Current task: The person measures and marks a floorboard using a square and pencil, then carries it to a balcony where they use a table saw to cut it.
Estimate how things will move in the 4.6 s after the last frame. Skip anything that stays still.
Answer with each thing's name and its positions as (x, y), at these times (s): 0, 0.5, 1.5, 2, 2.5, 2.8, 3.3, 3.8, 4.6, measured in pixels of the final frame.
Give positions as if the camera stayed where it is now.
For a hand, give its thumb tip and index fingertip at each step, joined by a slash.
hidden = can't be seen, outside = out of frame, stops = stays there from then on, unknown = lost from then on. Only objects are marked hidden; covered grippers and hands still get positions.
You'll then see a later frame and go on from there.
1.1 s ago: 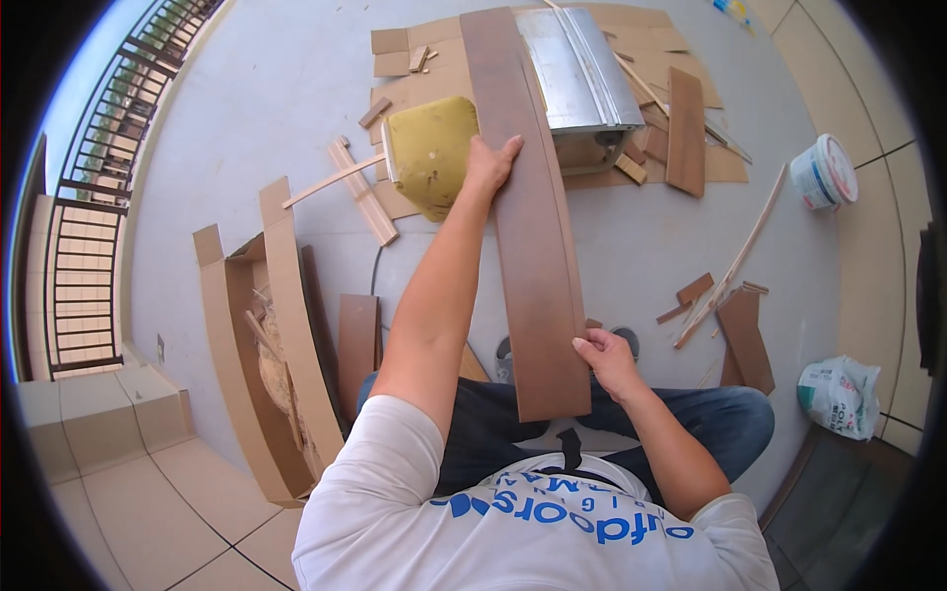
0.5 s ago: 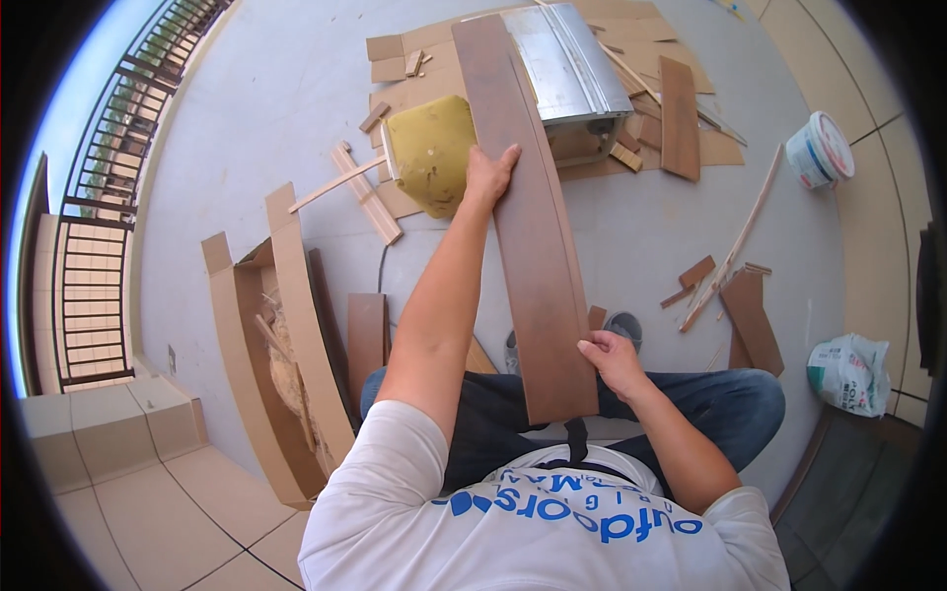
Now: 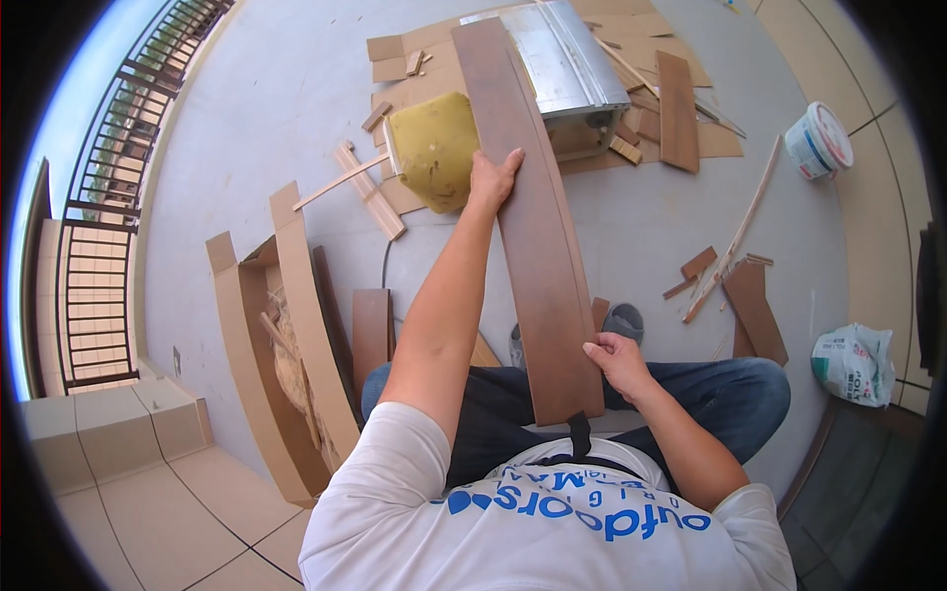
long brown floorboard: (533, 222) (537, 233) (544, 249) (543, 258) (544, 269) (546, 275) (548, 280) (547, 283) (549, 293)
left hand: (521, 152)/(491, 154) (523, 164)/(493, 166) (530, 180)/(498, 182) (530, 186)/(497, 186) (529, 190)/(496, 190) (532, 195)/(499, 194) (535, 199)/(499, 198) (533, 201)/(498, 199) (532, 202)/(507, 200)
right hand: (587, 345)/(585, 342) (588, 360)/(585, 355) (591, 379)/(588, 374) (591, 386)/(588, 380) (591, 393)/(588, 387) (592, 397)/(587, 393) (592, 402)/(590, 398) (591, 405)/(589, 399) (592, 413)/(588, 409)

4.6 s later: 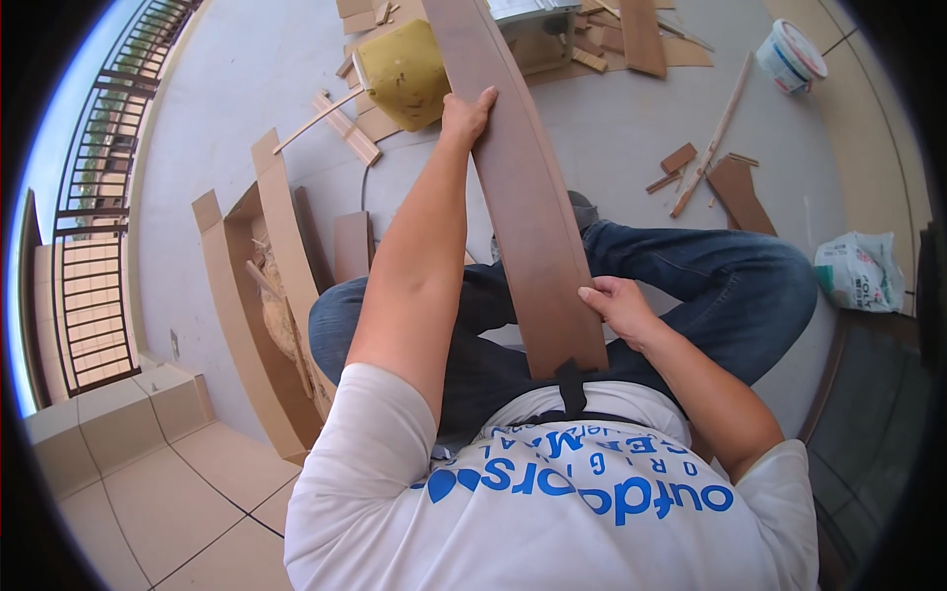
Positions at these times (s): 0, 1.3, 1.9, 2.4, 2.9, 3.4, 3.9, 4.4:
long brown floorboard: (518, 170) (346, 167) (313, 167) (317, 36) hidden hidden hidden hidden
left hand: (493, 91)/(471, 99) (220, 146)/(237, 149) (235, 150)/(257, 152) (285, 30)/(304, 33) unknown
right hand: (580, 291)/(577, 292) outside outside outside unknown

